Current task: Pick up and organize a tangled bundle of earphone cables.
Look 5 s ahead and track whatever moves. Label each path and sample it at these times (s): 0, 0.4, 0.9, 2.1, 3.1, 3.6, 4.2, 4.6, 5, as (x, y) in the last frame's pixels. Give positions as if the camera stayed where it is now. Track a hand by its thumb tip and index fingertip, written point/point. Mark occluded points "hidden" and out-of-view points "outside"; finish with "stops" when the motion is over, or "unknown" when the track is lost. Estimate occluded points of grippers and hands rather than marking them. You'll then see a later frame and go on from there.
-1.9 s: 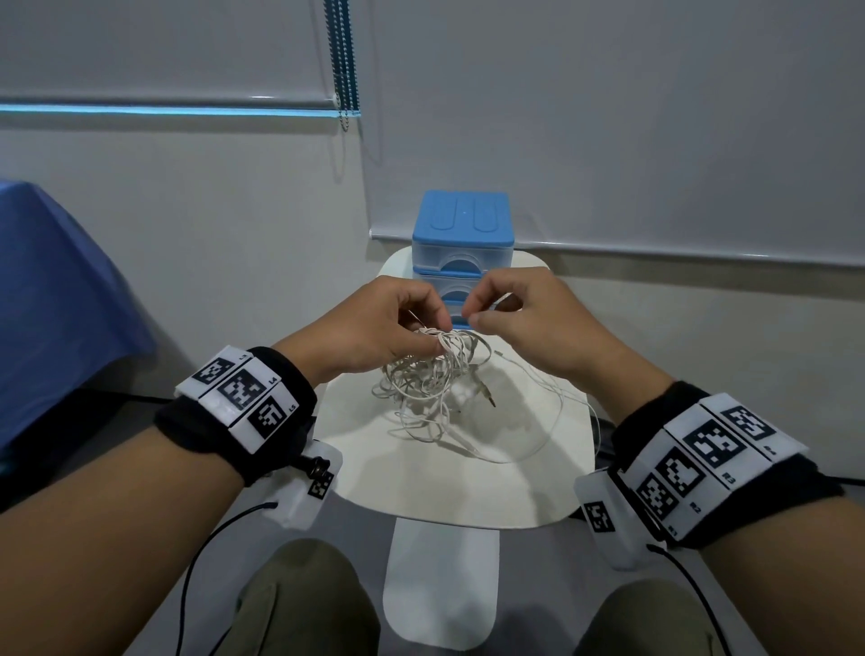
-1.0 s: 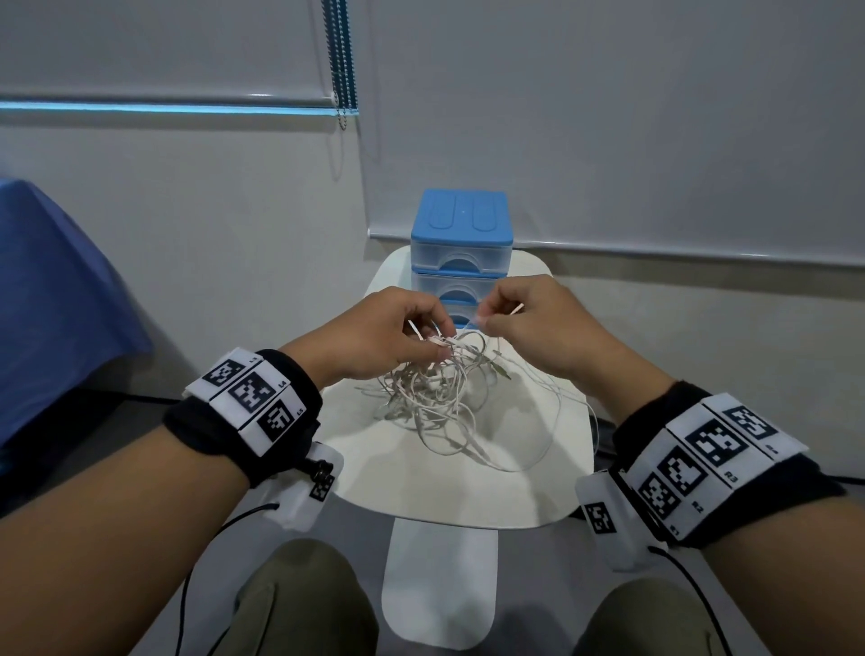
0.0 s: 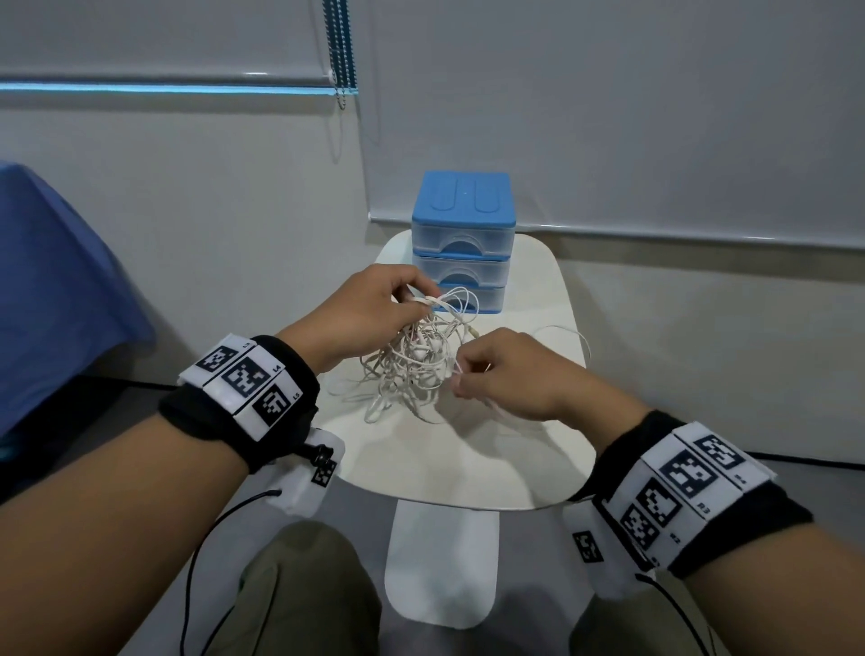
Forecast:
tangled white earphone cables: (416, 354) (415, 363) (426, 353) (441, 401) (437, 401) (439, 403) (440, 410) (435, 405) (434, 394)
left hand: (426, 307)/(440, 300) (415, 323)/(431, 313) (412, 324)/(429, 319) (457, 392)/(452, 353) (439, 391)/(425, 330) (402, 398)/(429, 358) (439, 380)/(438, 369) (448, 363)/(447, 342) (448, 360)/(449, 332)
right hand: (453, 384)/(476, 395) (467, 323)/(462, 356) (505, 271)/(493, 292) (481, 397)/(468, 414) (502, 375)/(494, 389) (509, 386)/(498, 396) (498, 373)/(482, 380) (448, 370)/(457, 378) (458, 374)/(458, 382)

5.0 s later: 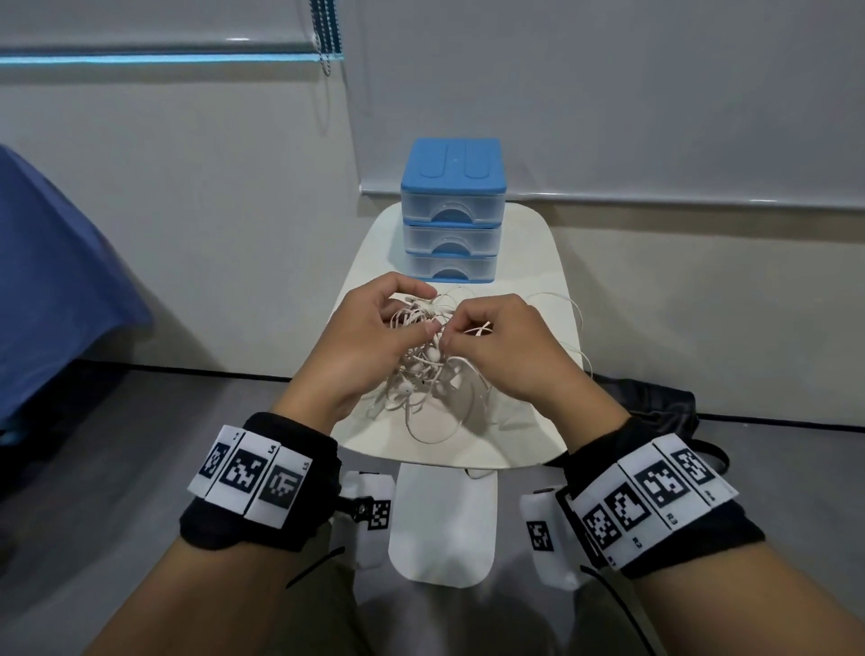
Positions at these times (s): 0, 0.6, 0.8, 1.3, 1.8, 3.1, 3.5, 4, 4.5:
left hand: (437, 327)/(437, 299) (429, 345)/(441, 305) (415, 338)/(428, 300) (440, 353)/(442, 305) (413, 332)/(431, 308) (422, 337)/(433, 295) (429, 326)/(437, 287) stops
right hand: (448, 341)/(447, 348) (452, 350)/(451, 355) (447, 347)/(448, 356) (444, 337)/(448, 343) (441, 344)/(445, 344) (440, 339)/(444, 339) (452, 319)/(460, 315) (429, 328)/(445, 327) (447, 328)/(451, 326)

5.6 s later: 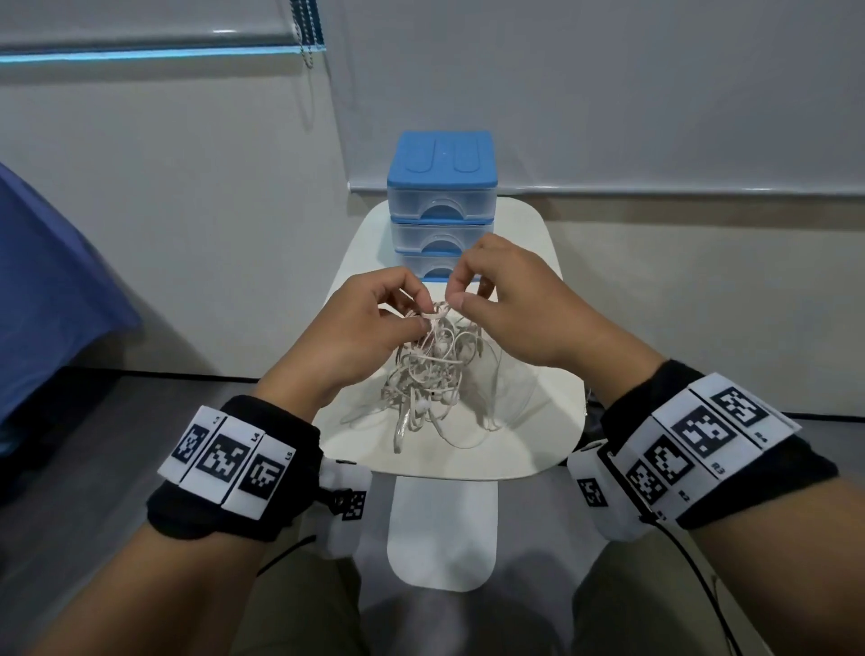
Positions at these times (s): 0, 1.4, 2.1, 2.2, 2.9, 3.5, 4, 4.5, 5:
tangled white earphone cables: (432, 365) (437, 369) (429, 360) (428, 359) (422, 368) (421, 361) (427, 361) (422, 353) (417, 353)
left hand: (424, 327)/(430, 318) (452, 322)/(453, 326) (440, 286)/(435, 294) (440, 287)/(435, 294) (427, 299)/(423, 299) (417, 292)/(414, 295) (430, 292)/(432, 297) (422, 282)/(425, 283) (416, 284)/(423, 285)
right hand: (451, 296)/(452, 303) (458, 270)/(457, 283) (462, 289)/(463, 299) (461, 289)/(462, 299) (416, 315)/(444, 307) (431, 325)/(435, 312) (436, 312)/(445, 311) (471, 319)/(455, 293) (460, 312)/(452, 301)

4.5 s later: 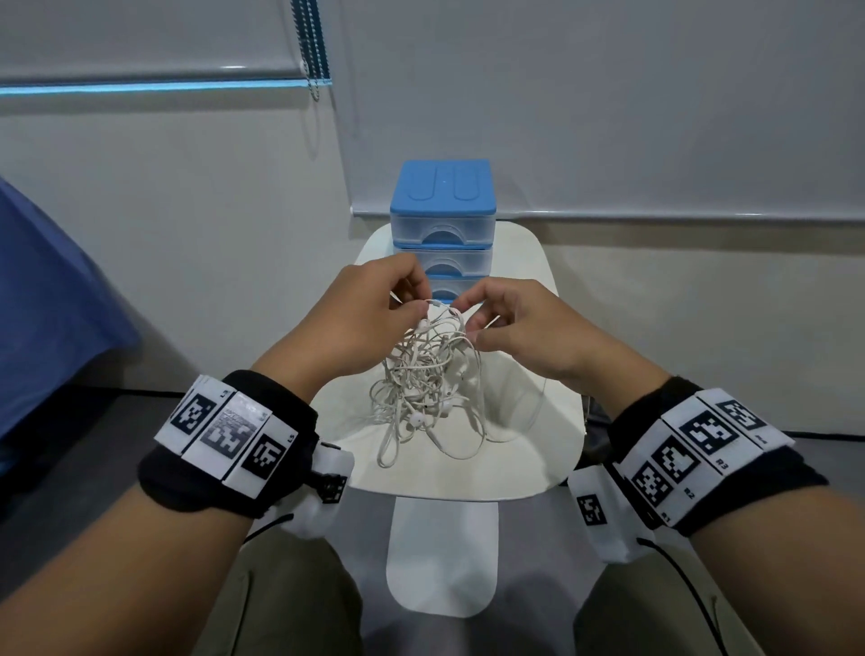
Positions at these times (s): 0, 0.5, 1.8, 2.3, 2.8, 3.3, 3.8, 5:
tangled white earphone cables: (423, 375) (418, 374) (414, 379) (418, 376) (429, 382) (426, 393) (419, 383) (444, 420)
left hand: (424, 306)/(426, 307) (418, 308)/(425, 308) (422, 318)/(439, 306) (414, 312)/(409, 316) (453, 341)/(406, 337) (456, 356)/(447, 345) (441, 345)/(433, 350) (435, 410)/(445, 392)
right hand: (471, 341)/(455, 316) (460, 335)/(453, 323) (450, 338)/(437, 322) (473, 321)/(478, 324) (478, 266)/(483, 267) (515, 288)/(490, 274) (474, 359)/(491, 380) (478, 413)/(479, 424)

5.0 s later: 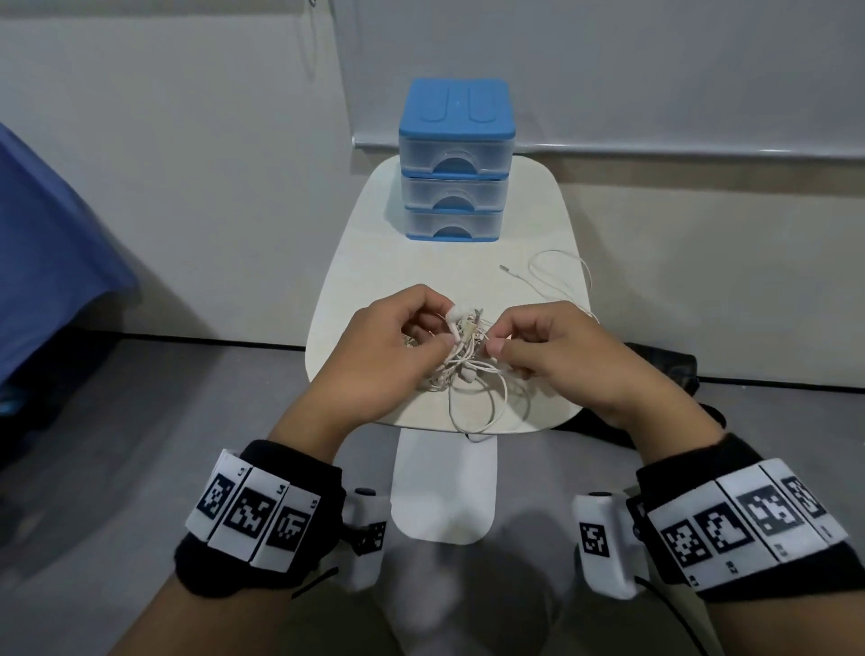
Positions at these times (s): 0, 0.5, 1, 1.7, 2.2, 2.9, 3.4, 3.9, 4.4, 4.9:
tangled white earphone cables: (457, 354) (457, 353) (456, 359) (455, 361) (431, 329) (432, 333) (414, 324) (420, 316) (429, 335) (431, 332)
left hand: (448, 344)/(458, 326) (450, 328)/(457, 316) (422, 339)/(468, 325) (467, 325)/(470, 324) (407, 253)/(413, 261) (445, 273)/(449, 270) (401, 188)/(417, 243) (434, 177)/(448, 228) (451, 311)/(447, 300) (460, 288)/(450, 289)
right hand: (491, 348)/(492, 360) (488, 335)/(488, 345) (477, 335)/(484, 345) (476, 324)/(486, 327) (493, 287)/(506, 309) (477, 303)/(488, 317) (480, 331)/(489, 342) (473, 310)/(477, 332) (487, 318)/(485, 321) (481, 313)/(473, 305)

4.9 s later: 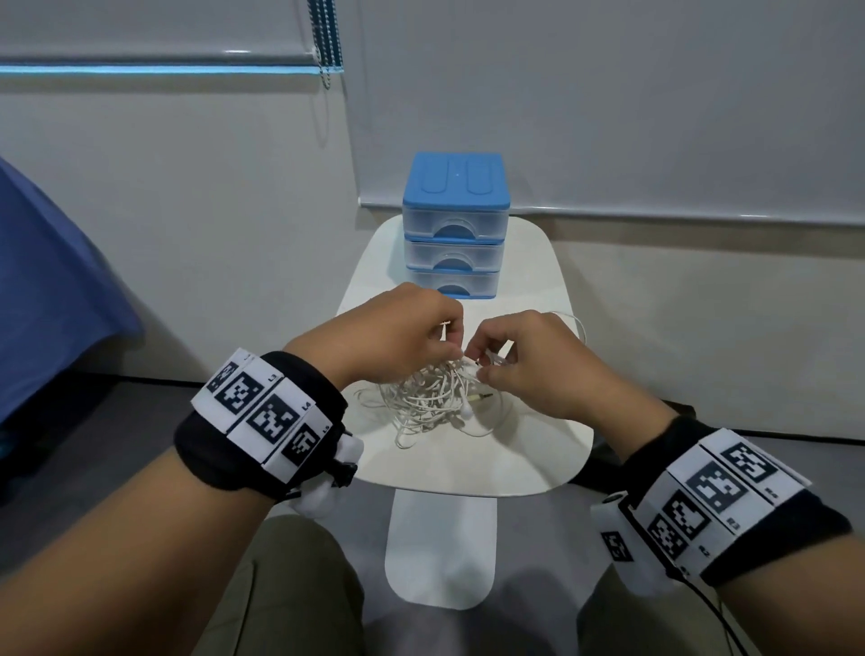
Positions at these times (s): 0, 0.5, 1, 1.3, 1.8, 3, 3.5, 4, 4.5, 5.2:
tangled white earphone cables: (431, 392) (428, 389) (429, 389) (429, 387) (429, 386) (427, 384) (424, 387) (419, 338) (412, 365) (422, 383)
left hand: (459, 349)/(450, 350) (449, 325)/(445, 336) (450, 325)/(449, 336) (454, 324)/(450, 337) (443, 325)/(438, 337) (463, 354)/(455, 342) (425, 373)/(447, 347) (398, 331)/(419, 309) (405, 328)/(413, 330) (428, 336)/(431, 334)
right hand: (480, 373)/(472, 366) (463, 362)/(470, 346) (471, 366)/(469, 347) (477, 367)/(472, 356) (474, 340)/(471, 348) (506, 289)/(472, 284) (491, 261)/(489, 272) (550, 147)/(546, 162) (521, 278)/(517, 291) (454, 390)/(464, 393)

